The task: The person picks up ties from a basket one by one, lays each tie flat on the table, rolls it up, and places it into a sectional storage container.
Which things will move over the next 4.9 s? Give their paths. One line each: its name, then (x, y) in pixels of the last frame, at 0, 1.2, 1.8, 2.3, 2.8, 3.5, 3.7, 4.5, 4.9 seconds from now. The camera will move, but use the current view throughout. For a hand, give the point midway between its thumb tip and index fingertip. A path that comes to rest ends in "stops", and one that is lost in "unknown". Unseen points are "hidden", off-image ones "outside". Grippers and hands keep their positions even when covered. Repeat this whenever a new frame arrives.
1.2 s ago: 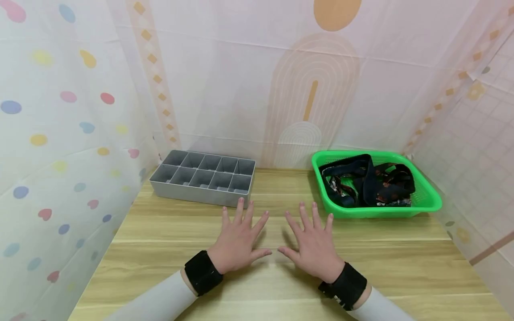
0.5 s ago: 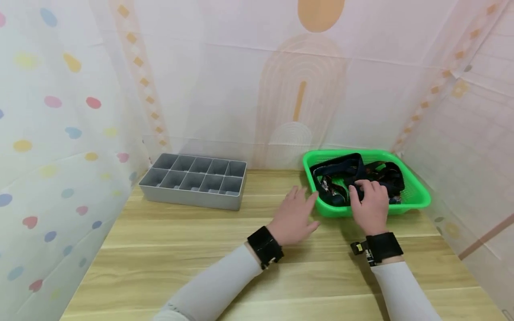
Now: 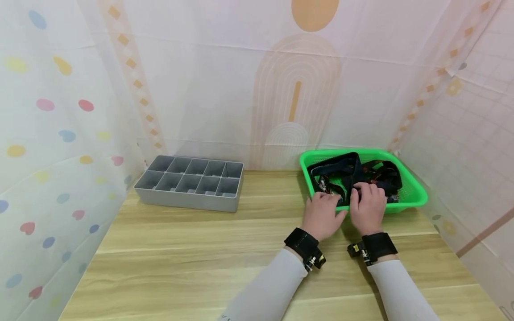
dark teal necktie: (351, 172) (345, 210) (300, 204) (259, 210) (250, 248) (257, 248) (263, 246) (276, 245) (276, 246)
left hand: (330, 201) (332, 203) (213, 206) (102, 209) (115, 227) (127, 238) (137, 241) (151, 241) (151, 242)
right hand: (342, 187) (322, 188) (348, 179) (374, 187) (354, 224) (351, 241) (360, 236) (350, 215) (246, 207)

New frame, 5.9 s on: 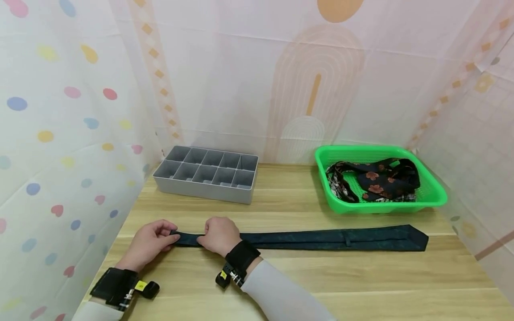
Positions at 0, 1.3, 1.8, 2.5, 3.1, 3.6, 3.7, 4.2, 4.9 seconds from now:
dark teal necktie: (294, 240) (304, 240) (305, 239) (306, 240) (307, 240) (307, 240) (307, 240) (310, 240) (317, 240)
left hand: (169, 233) (191, 236) (193, 240) (193, 240) (193, 236) (193, 231) (194, 230) (196, 233) (212, 239)
right hand: (193, 238) (200, 229) (205, 235) (202, 236) (202, 236) (202, 236) (202, 235) (208, 235) (216, 234)

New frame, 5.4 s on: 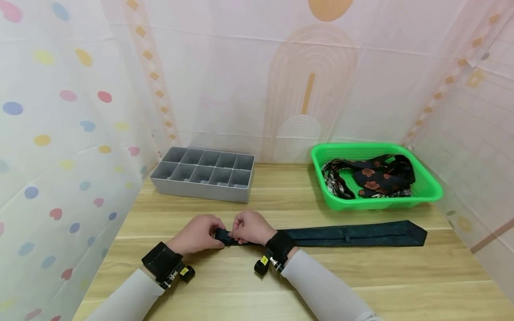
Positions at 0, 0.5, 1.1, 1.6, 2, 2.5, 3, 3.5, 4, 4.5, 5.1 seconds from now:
left hand: (213, 239) (214, 239) (212, 238) (215, 229) (223, 234) (231, 238) (231, 237) (228, 235) (226, 234) (229, 234) (238, 231)
right hand: (221, 234) (221, 232) (221, 234) (222, 231) (231, 229) (240, 231) (239, 231) (237, 231) (233, 229) (237, 231) (244, 235)

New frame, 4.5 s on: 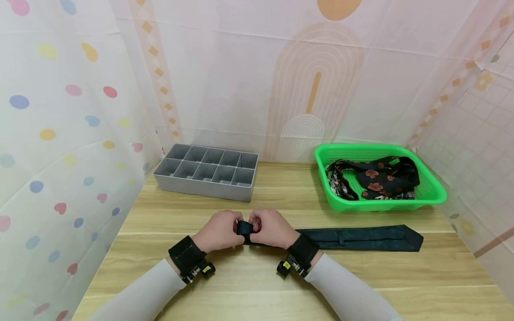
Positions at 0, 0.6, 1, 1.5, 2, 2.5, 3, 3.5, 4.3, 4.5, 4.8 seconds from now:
left hand: (231, 232) (241, 230) (245, 234) (241, 238) (240, 233) (246, 233) (252, 237) stops
right hand: (239, 230) (247, 234) (252, 230) (251, 230) (252, 230) (253, 232) (255, 232) (260, 233) (256, 233) (258, 234) (259, 236)

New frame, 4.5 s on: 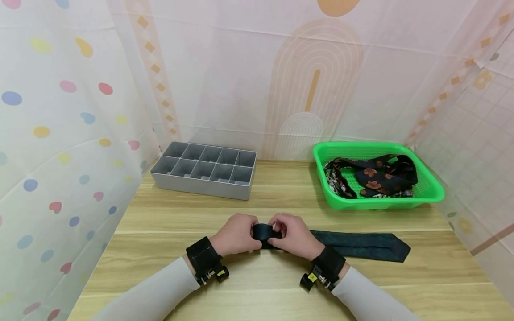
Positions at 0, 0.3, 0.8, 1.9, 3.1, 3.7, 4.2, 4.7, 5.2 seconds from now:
dark teal necktie: (328, 239) (326, 239) (324, 239) (265, 234) stops

